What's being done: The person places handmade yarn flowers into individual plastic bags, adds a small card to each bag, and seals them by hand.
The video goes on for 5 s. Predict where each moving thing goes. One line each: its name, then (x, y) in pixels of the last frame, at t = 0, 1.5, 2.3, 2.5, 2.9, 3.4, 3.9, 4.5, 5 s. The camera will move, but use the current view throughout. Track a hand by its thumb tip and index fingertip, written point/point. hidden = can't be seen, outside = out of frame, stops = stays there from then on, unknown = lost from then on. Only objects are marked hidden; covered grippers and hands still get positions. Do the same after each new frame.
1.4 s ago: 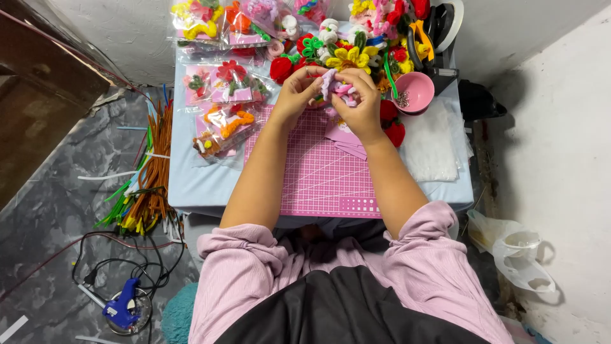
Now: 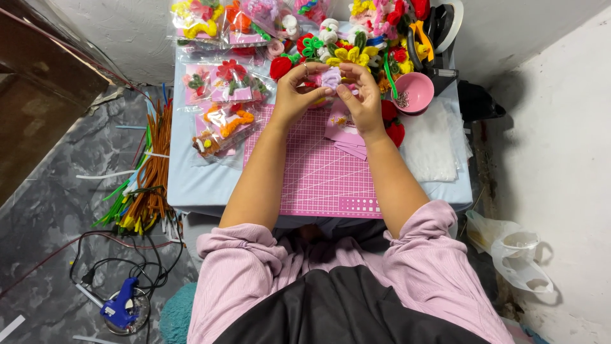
lilac and pink yarn flower: (331, 80) (311, 83) (312, 90) (315, 90) (314, 91) (316, 104) (310, 103) (312, 104) (319, 103)
clear plastic bag: (429, 141) (429, 141) (429, 141) (429, 144) (436, 131) (366, 47) (318, 87) (318, 99) (313, 102)
left hand: (333, 89)/(327, 68) (296, 60)/(298, 57) (314, 68)/(310, 66) (313, 69)/(308, 67) (312, 66)/(311, 63) (307, 70)/(311, 68) (298, 69)/(301, 69) (308, 65)/(311, 65) (304, 60)/(312, 60)
right hand: (338, 85)/(341, 66) (358, 75)/(353, 84) (439, 127)/(457, 118) (429, 135)/(451, 121) (455, 130)/(462, 128) (379, 57)/(374, 44) (328, 83)/(338, 54) (328, 85)/(337, 59) (314, 116)/(316, 93)

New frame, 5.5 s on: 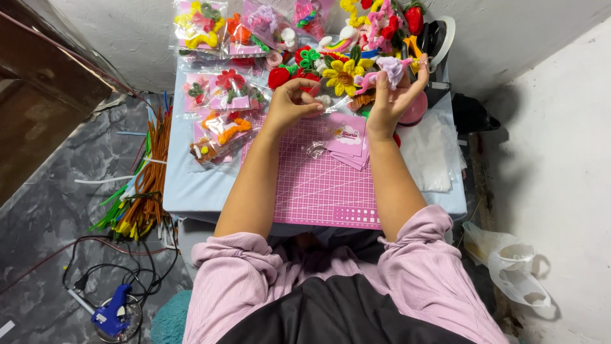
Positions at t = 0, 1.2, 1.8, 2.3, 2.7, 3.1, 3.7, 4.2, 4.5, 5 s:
lilac and pink yarn flower: (390, 71) (376, 72) (369, 74) (386, 71) (384, 71) (379, 71) (376, 72) (372, 75) (366, 78) (348, 88)
left hand: (323, 107)/(320, 87) (320, 103)/(320, 82) (320, 103)/(316, 81) (324, 108)/(317, 82) (325, 111)/(321, 80) (316, 109)/(331, 79) (314, 108)/(329, 90) (326, 105)/(325, 105) (327, 109)/(324, 106) (327, 103)/(322, 100)
right hand: (385, 72)/(421, 59) (366, 72)/(389, 58) (358, 75)/(385, 57) (373, 71)/(402, 61) (369, 72)/(400, 58) (367, 71)/(390, 56) (362, 73)/(383, 60) (357, 76)/(376, 61) (349, 82)/(368, 62) (337, 95)/(352, 67)

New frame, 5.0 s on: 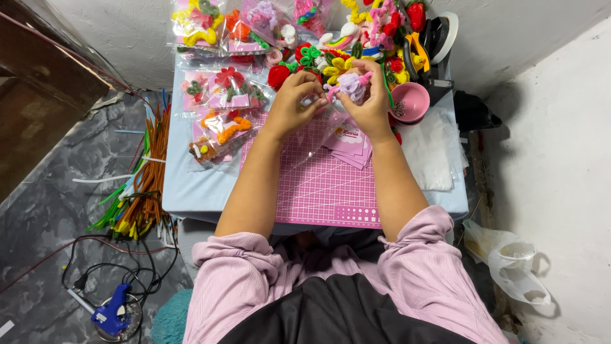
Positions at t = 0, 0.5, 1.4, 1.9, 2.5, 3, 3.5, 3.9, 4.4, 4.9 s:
lilac and pink yarn flower: (349, 86) (346, 91) (334, 96) (331, 99) (326, 102) (325, 105) (324, 110) (337, 80) (328, 90) (317, 88)
clear plastic bag: (317, 132) (316, 136) (311, 132) (311, 134) (309, 132) (309, 132) (315, 136) (323, 90) (323, 94) (317, 93)
left hand: (328, 101)/(323, 98) (330, 107)/(322, 102) (330, 105)/(318, 98) (333, 111)/(326, 105) (332, 109)/(327, 105) (329, 100)/(323, 98) (328, 98)/(323, 96) (304, 82)/(302, 59) (316, 100)/(321, 73) (319, 98)/(319, 73)
right hand: (338, 93)/(353, 64) (331, 99)/(340, 77) (342, 87)/(333, 77) (329, 104)/(334, 80) (327, 103)/(325, 84) (328, 109)/(326, 92) (319, 122)/(326, 109) (347, 83)/(357, 79) (341, 85)/(341, 73) (336, 89)/(331, 75)

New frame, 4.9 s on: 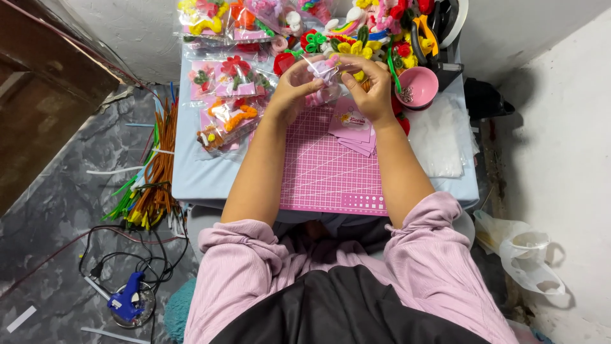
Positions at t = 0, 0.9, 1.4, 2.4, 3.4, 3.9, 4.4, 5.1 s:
lilac and pink yarn flower: (323, 73) (324, 73) (324, 72) (303, 60) (289, 38) (294, 31) (294, 52) (296, 54)
clear plastic bag: (323, 78) (326, 82) (326, 80) (316, 61) (304, 40) (299, 28) (307, 54) (305, 62)
small pink logo card: (351, 120) (351, 120) (351, 120) (351, 122) (339, 50) (341, 46) (387, 25) (341, 54)
left hand: (324, 83)/(325, 59) (325, 85)/(324, 61) (333, 83)/(323, 54) (309, 67)/(305, 44) (294, 46)/(284, 21) (298, 16)/(295, 19) (295, 55)/(292, 39) (300, 68)/(293, 42)
right hand: (342, 73)/(336, 59) (350, 77)/(342, 61) (346, 68)/(352, 70) (356, 138)/(361, 109) (343, 43)/(349, 50) (349, 47)/(351, 46) (400, 37)/(407, 32) (356, 50)/(353, 52)

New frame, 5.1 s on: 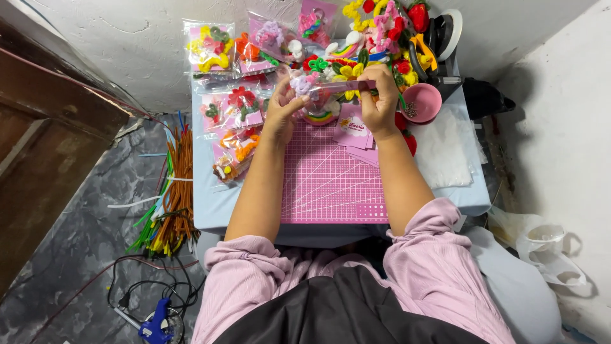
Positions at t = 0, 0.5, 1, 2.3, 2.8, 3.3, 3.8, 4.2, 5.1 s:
lilac and pink yarn flower: (304, 85) (309, 89) (308, 90) (317, 96) (323, 96) (321, 94) (317, 95) (322, 95) (314, 97)
clear plastic bag: (313, 91) (314, 91) (313, 92) (319, 95) (325, 95) (323, 94) (319, 94) stops
small pink logo card: (349, 86) (345, 86) (336, 89) (331, 95) (330, 94) (322, 93) (314, 93) (316, 95) (311, 96)
left hand: (309, 98)/(299, 73) (318, 103)/(306, 82) (311, 101)/(294, 73) (320, 105)/(309, 80) (324, 103)/(312, 80) (311, 93)/(311, 82) (283, 82)/(303, 81) (285, 85)/(306, 83) (288, 77)/(307, 78)
right hand: (363, 80)/(361, 82) (353, 82)/(360, 75) (345, 85)/(353, 82) (341, 91)/(351, 92) (340, 90)/(352, 86) (339, 92)/(346, 80) (358, 102)/(335, 79) (337, 96)/(335, 76) (330, 103)/(337, 104)

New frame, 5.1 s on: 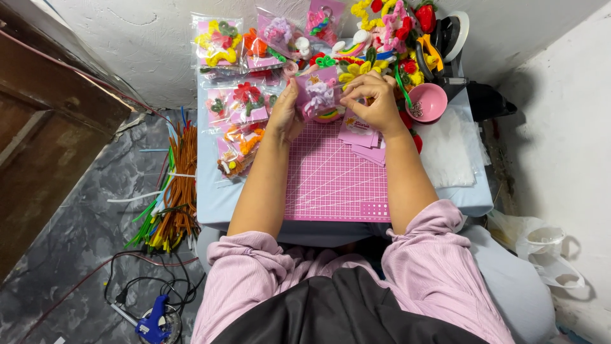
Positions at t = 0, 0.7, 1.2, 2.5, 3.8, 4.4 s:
lilac and pink yarn flower: (320, 95) (332, 93) (323, 86) (329, 106) (326, 105) (332, 100)
clear plastic bag: (323, 94) (333, 93) (326, 82) (330, 110) (329, 108) (332, 100)
small pink logo card: (318, 93) (328, 91) (317, 82) (329, 115) (327, 113) (329, 103)
left hand: (295, 74)/(314, 75) (311, 88)/(316, 78) (309, 88)/(312, 83) (312, 82)/(317, 82) stops
right hand: (336, 100)/(343, 102) (351, 98)/(348, 89) (352, 86)/(356, 73) (345, 86)/(358, 69) (345, 87)/(351, 72) (355, 80)/(351, 81)

